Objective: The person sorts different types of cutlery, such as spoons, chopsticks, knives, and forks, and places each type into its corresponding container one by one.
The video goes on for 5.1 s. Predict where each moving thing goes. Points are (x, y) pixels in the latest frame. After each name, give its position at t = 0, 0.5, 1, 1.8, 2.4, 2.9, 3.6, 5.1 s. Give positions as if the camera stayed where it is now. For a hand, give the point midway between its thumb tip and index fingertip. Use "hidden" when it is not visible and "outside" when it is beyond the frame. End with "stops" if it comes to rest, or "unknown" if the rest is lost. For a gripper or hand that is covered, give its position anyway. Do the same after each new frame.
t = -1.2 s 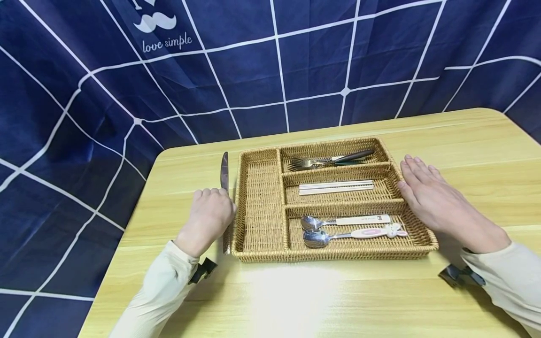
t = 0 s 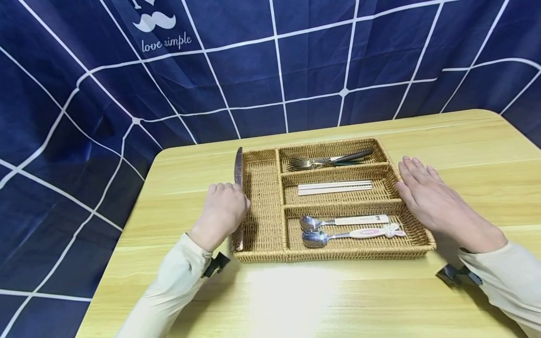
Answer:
silver table knife: (239, 198) (243, 198) (246, 199) (256, 200) (263, 200) (262, 207) stops
left hand: (247, 202) (251, 201) (256, 202) (265, 202) (270, 206) (267, 213) (272, 217) (277, 215)

